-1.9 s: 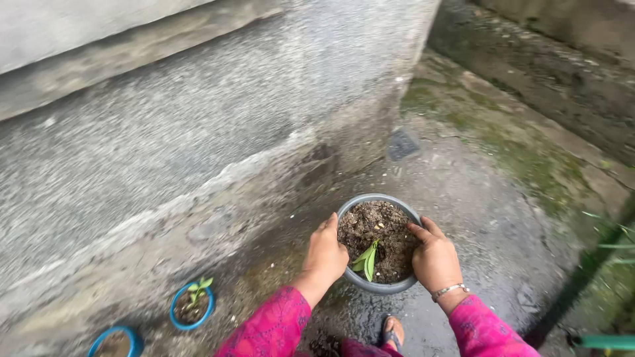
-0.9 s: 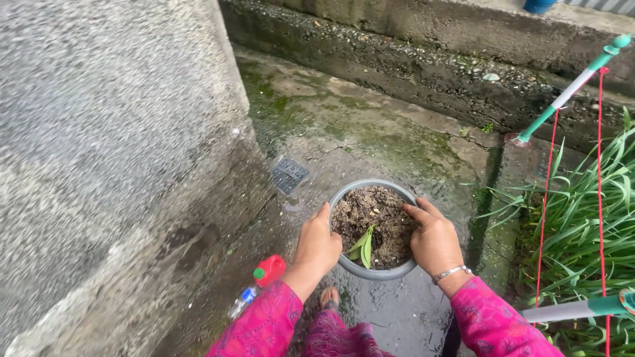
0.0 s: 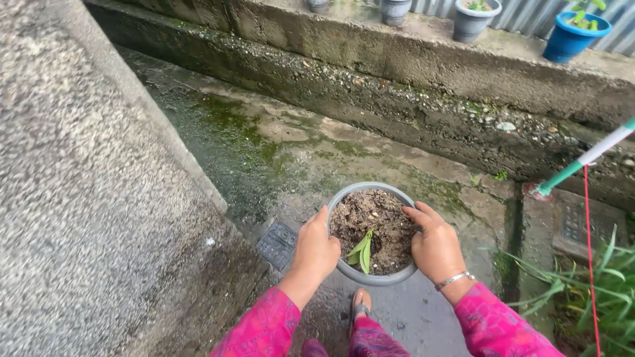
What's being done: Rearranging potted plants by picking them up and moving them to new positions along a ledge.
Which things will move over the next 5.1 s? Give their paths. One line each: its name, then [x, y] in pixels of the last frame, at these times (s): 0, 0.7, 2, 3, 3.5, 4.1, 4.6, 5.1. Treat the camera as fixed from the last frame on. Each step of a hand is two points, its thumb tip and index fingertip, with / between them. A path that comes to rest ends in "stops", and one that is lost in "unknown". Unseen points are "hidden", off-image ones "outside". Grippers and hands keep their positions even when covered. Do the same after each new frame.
gray pot with small drooping seedling: [373, 233] [345, 101] [292, 8] outside outside outside outside outside
left hand: [330, 237]/[324, 209] [314, 123]/[307, 106] [273, 36]/[268, 27] [239, 1]/outside outside outside outside outside
right hand: [422, 234]/[405, 208] [383, 118]/[369, 101] [323, 27]/[311, 16] outside outside outside outside outside

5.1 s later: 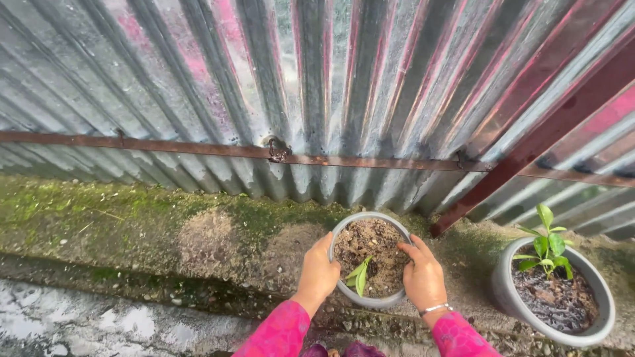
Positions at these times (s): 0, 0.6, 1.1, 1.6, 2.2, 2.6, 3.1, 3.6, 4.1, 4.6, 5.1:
left hand: [333, 261]/[329, 232] [338, 253]/[327, 225] [390, 262]/[387, 220] [509, 328]/[521, 281] outside outside outside outside unknown
right hand: [413, 264]/[399, 246] [389, 261]/[396, 239] [408, 274]/[437, 247] [520, 344]/[575, 328] outside outside outside unknown

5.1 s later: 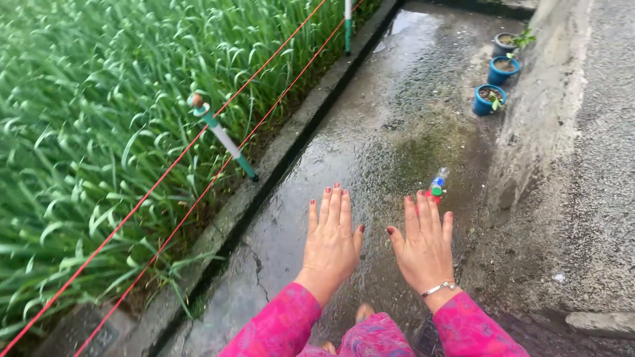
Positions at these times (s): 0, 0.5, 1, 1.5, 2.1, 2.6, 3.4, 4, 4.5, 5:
left hand: [362, 229]/[345, 193] [394, 146]/[387, 115] [429, 90]/[429, 63] [465, 59]/[470, 36] [490, 33]/[495, 13] [504, 5]/outside [521, 19]/[531, 5] [498, 75]/[507, 67] [481, 112]/[489, 106] [474, 115]/[485, 111]
right hand: [388, 229]/[408, 199] [415, 153]/[432, 129] [455, 98]/[477, 79] [485, 68]/[509, 52] [514, 43]/[534, 26] [523, 20]/[545, 6] [533, 34]/[552, 24] [503, 96]/[517, 91] [489, 133]/[500, 131] [486, 136]/[498, 129]

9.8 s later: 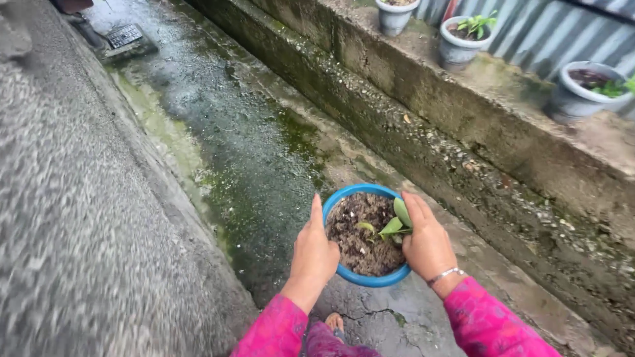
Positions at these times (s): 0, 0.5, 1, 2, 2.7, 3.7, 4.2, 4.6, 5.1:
blue pot with small leafy seedling: [368, 235] [360, 130] [357, 59] outside outside outside outside stops
left hand: [327, 243]/[313, 196] [328, 141]/[316, 109] [329, 76]/[316, 54] [302, 1]/outside outside outside outside outside [251, 1]/outside
right hand: [414, 237]/[401, 192] [398, 142]/[386, 109] [387, 70]/[373, 46] [350, 7]/outside [363, 2]/outside [364, 0]/outside outside outside outside

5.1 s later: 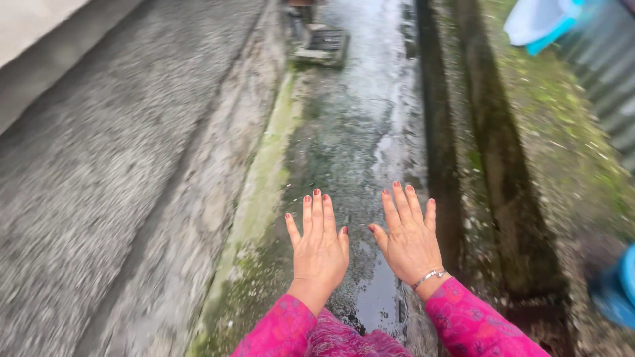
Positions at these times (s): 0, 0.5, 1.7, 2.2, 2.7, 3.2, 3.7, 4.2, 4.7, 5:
left hand: [345, 231]/[326, 197] [279, 322]/[238, 306] outside outside unknown
right hand: [371, 227]/[384, 192] [295, 301]/[285, 261] outside outside outside outside outside outside outside outside

